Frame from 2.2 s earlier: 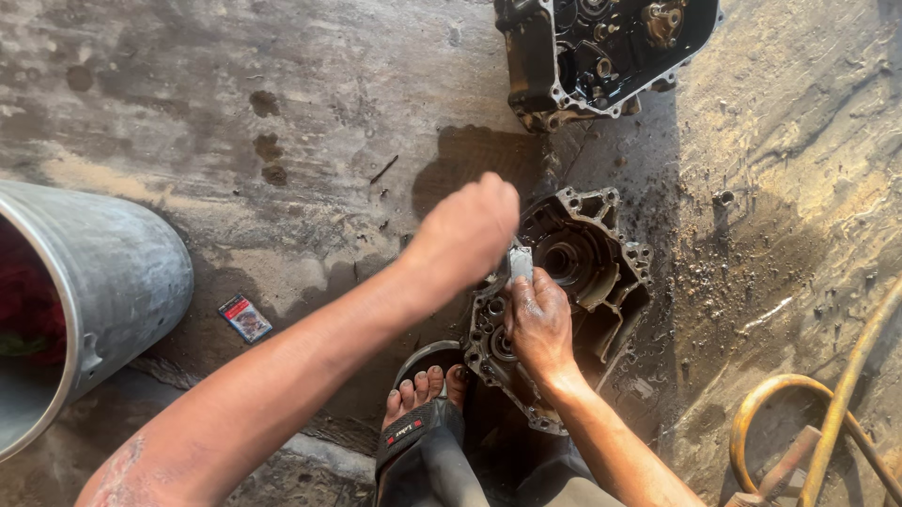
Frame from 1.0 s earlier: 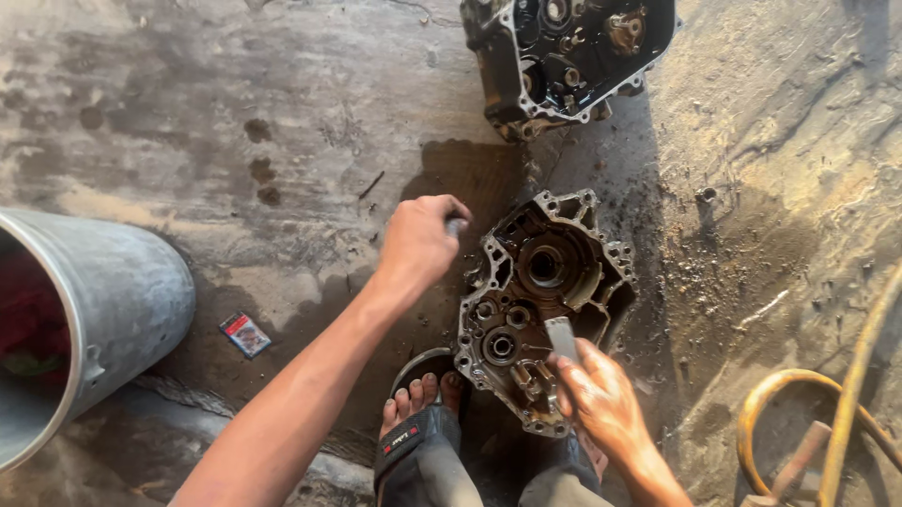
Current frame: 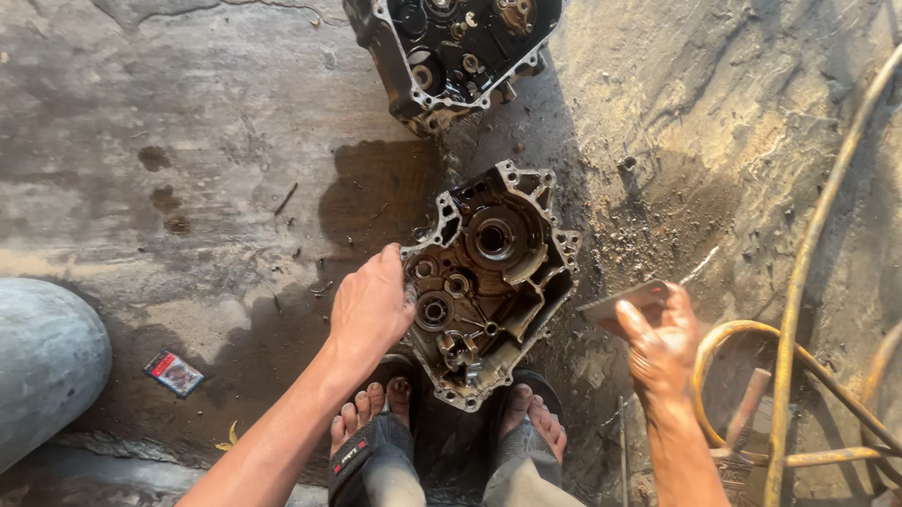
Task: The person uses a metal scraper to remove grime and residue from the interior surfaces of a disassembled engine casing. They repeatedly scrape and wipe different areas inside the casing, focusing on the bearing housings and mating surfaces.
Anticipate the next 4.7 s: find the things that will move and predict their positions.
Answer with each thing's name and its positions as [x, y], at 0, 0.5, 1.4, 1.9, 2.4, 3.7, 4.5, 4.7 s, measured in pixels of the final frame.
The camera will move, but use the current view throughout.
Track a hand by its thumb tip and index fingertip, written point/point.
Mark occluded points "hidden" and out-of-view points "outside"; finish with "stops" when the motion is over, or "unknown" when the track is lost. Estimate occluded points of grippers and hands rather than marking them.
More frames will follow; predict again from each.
flat metal scraper blade: [620, 303] [610, 269] [556, 305] [551, 313] [592, 253] [660, 311] [646, 337] [646, 339]
left hand: [406, 294]/[393, 250] [395, 270]/[388, 252] [394, 268]/[390, 252] [398, 269]/[394, 253] [394, 270]/[393, 256] [483, 295]/[489, 273] [547, 330]/[539, 316] [554, 320]/[541, 314]
right hand: [627, 305]/[648, 290] [601, 275]/[614, 262] [571, 279]/[587, 277] [572, 284]/[588, 281] [596, 252]/[610, 227] [661, 321]/[684, 305] [648, 339]/[666, 322] [648, 341]/[668, 324]

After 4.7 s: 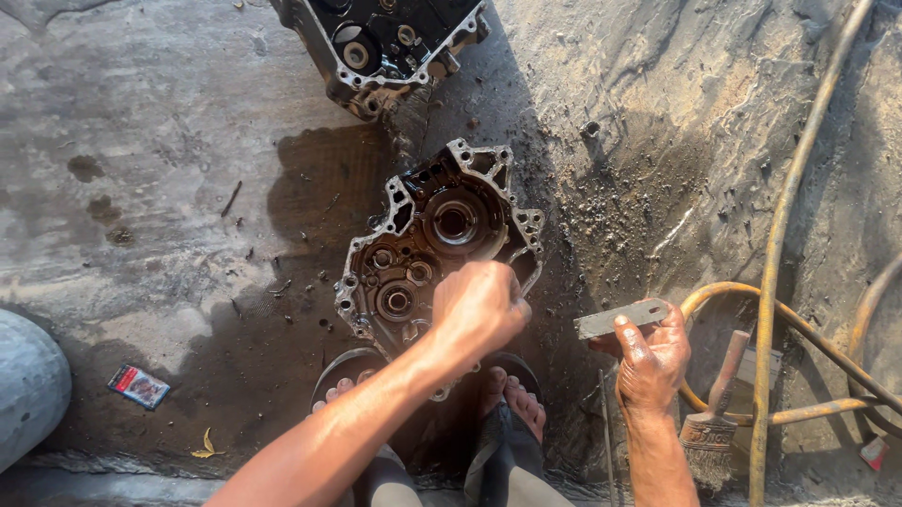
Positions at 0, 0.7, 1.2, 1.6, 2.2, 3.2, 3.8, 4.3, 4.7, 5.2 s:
flat metal scraper blade: [620, 318] [620, 319] [626, 318] [616, 310] [616, 311] [621, 322] [620, 320] [620, 319] [563, 320] [543, 294]
left hand: [518, 309]/[505, 303] [540, 247]/[536, 244] [454, 188]/[453, 178] [270, 240]/[266, 237] [269, 246]/[257, 222] [527, 263]/[524, 260] [540, 255]/[525, 252] [485, 178]/[485, 170] [340, 261]/[313, 220] [379, 355]/[359, 321]
right hand: [622, 320]/[643, 300] [622, 321]/[641, 300] [628, 319]/[646, 303] [619, 313]/[636, 295] [620, 313]/[634, 296] [623, 325]/[639, 305] [624, 323]/[639, 305] [622, 323]/[638, 307] [565, 320]/[579, 303] [532, 304]/[543, 292]

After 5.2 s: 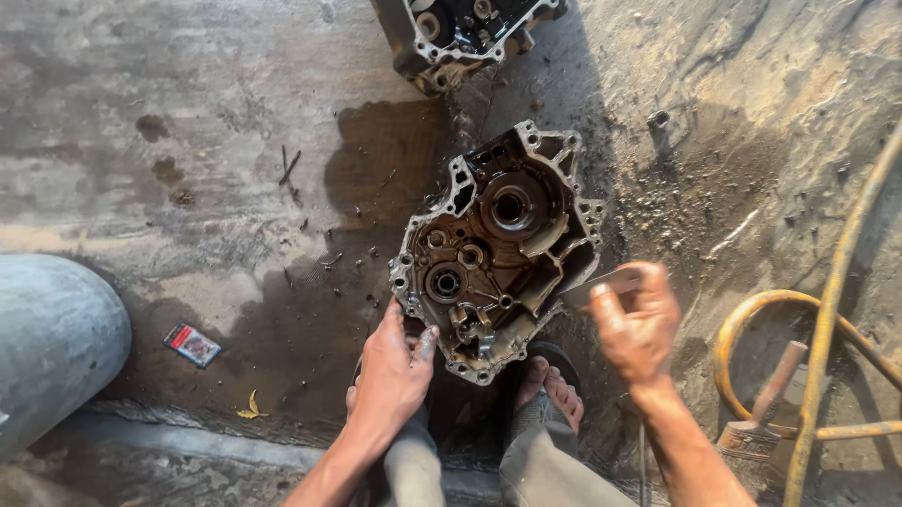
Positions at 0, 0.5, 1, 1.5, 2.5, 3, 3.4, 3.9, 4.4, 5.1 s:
flat metal scraper blade: [602, 289] [562, 302] [563, 319] [628, 328] [636, 329] [626, 328] stops
oily brown engine casing half: [498, 251] [486, 256] [510, 233] [529, 220] stops
left hand: [431, 336]/[411, 301] [427, 331]/[410, 296] [445, 296]/[424, 256] [501, 338]/[506, 324] [421, 298]/[413, 284] [470, 349]/[480, 330] [496, 340]/[499, 330] [480, 321]/[478, 311] [498, 343]/[501, 327] [479, 339]/[481, 334]
right hand: [590, 298]/[603, 286] [561, 297]/[572, 285] [570, 308]/[585, 297] [629, 337]/[649, 317] [636, 334]/[655, 315] [626, 332]/[644, 312] stops

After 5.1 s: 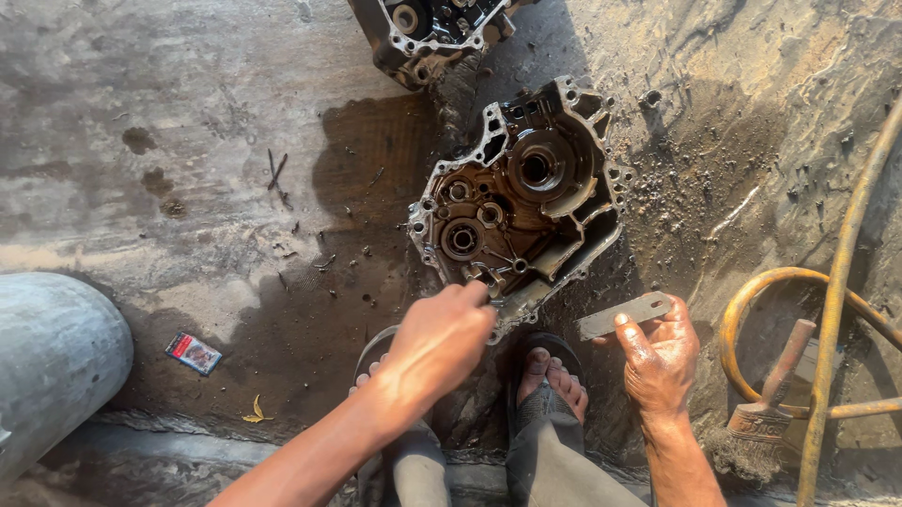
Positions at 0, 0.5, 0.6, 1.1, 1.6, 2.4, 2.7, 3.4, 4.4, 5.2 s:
flat metal scraper blade: [622, 315] [621, 316] [623, 315] [618, 314] [617, 315] [672, 305] hidden hidden [621, 282] [592, 238]
left hand: [472, 331]/[474, 326] [479, 332]/[480, 316] [471, 325]/[478, 305] [454, 303]/[451, 301] [466, 326]/[470, 317] [390, 319]/[395, 290] [459, 315]/[465, 296] [336, 381]/[358, 352] [410, 354]/[415, 311] [438, 341]/[443, 298]
right hand: [621, 320]/[636, 298] [620, 318]/[637, 299] [621, 319]/[636, 298] [619, 318]/[633, 299] [616, 320]/[632, 299] [665, 304]/[684, 283] [655, 321]/[660, 297] [639, 315]/[648, 290] [622, 275]/[639, 268] [603, 234]/[617, 210]

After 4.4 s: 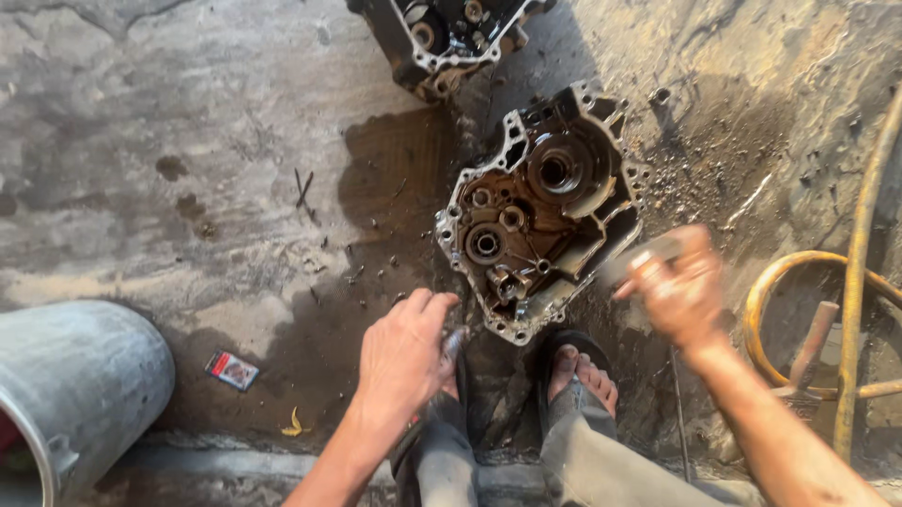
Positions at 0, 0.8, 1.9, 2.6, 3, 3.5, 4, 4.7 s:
flat metal scraper blade: [637, 261] [604, 225] [593, 264] [626, 286] [627, 284] [644, 280] [646, 279] [615, 270]
left hand: [450, 345]/[451, 304] [477, 329]/[478, 289] [518, 333]/[518, 296] [543, 297]/[535, 297] [530, 283]/[535, 277] [530, 293]/[542, 282] [477, 333]/[481, 321] [372, 297]/[351, 271]
right hand: [637, 254]/[651, 246] [614, 219]/[623, 197] [599, 262]/[605, 252] [630, 278]/[636, 267] [631, 281]/[637, 266] [648, 277]/[653, 260] [650, 275]/[655, 260] [613, 268]/[623, 256]

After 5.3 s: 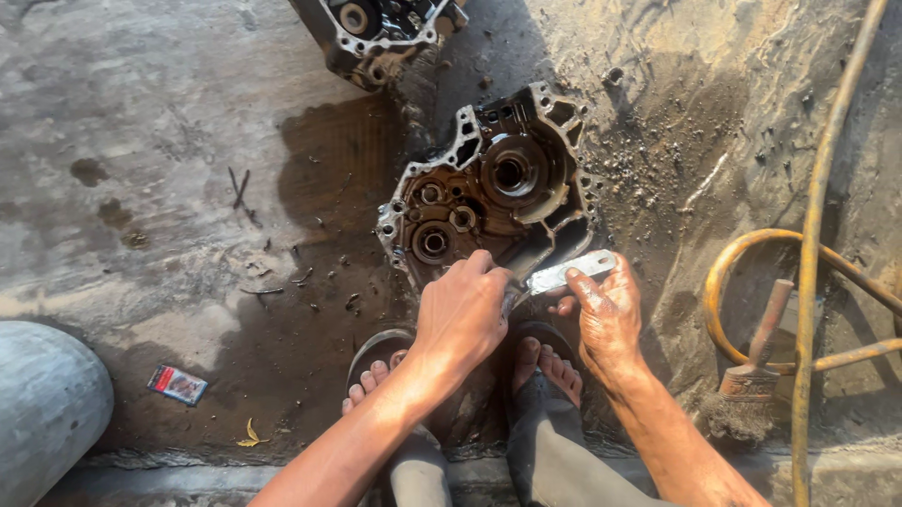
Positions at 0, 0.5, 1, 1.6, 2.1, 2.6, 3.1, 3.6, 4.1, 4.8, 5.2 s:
flat metal scraper blade: [571, 272] [575, 276] [621, 265] [634, 264] [636, 263] [614, 269] [571, 272] [561, 276] [619, 267] [626, 265] [634, 264]
left hand: [494, 312]/[507, 279] [513, 301]/[510, 279] [520, 288]/[514, 281] [516, 293]/[514, 278] [511, 277]/[516, 262] [386, 237]/[372, 200] [493, 305]/[497, 278] [502, 307]/[515, 277] [536, 282]/[529, 272] [543, 286]/[526, 283] [532, 295]/[522, 287]
right hand: [574, 271]/[586, 258] [580, 273]/[593, 262] [625, 267]/[640, 251] [636, 265]/[650, 249] [639, 265]/[650, 248] [618, 269]/[635, 252] [566, 272]/[577, 258] [568, 277]/[579, 266] [623, 267]/[637, 257] [630, 266]/[643, 254] [641, 267]/[654, 254]

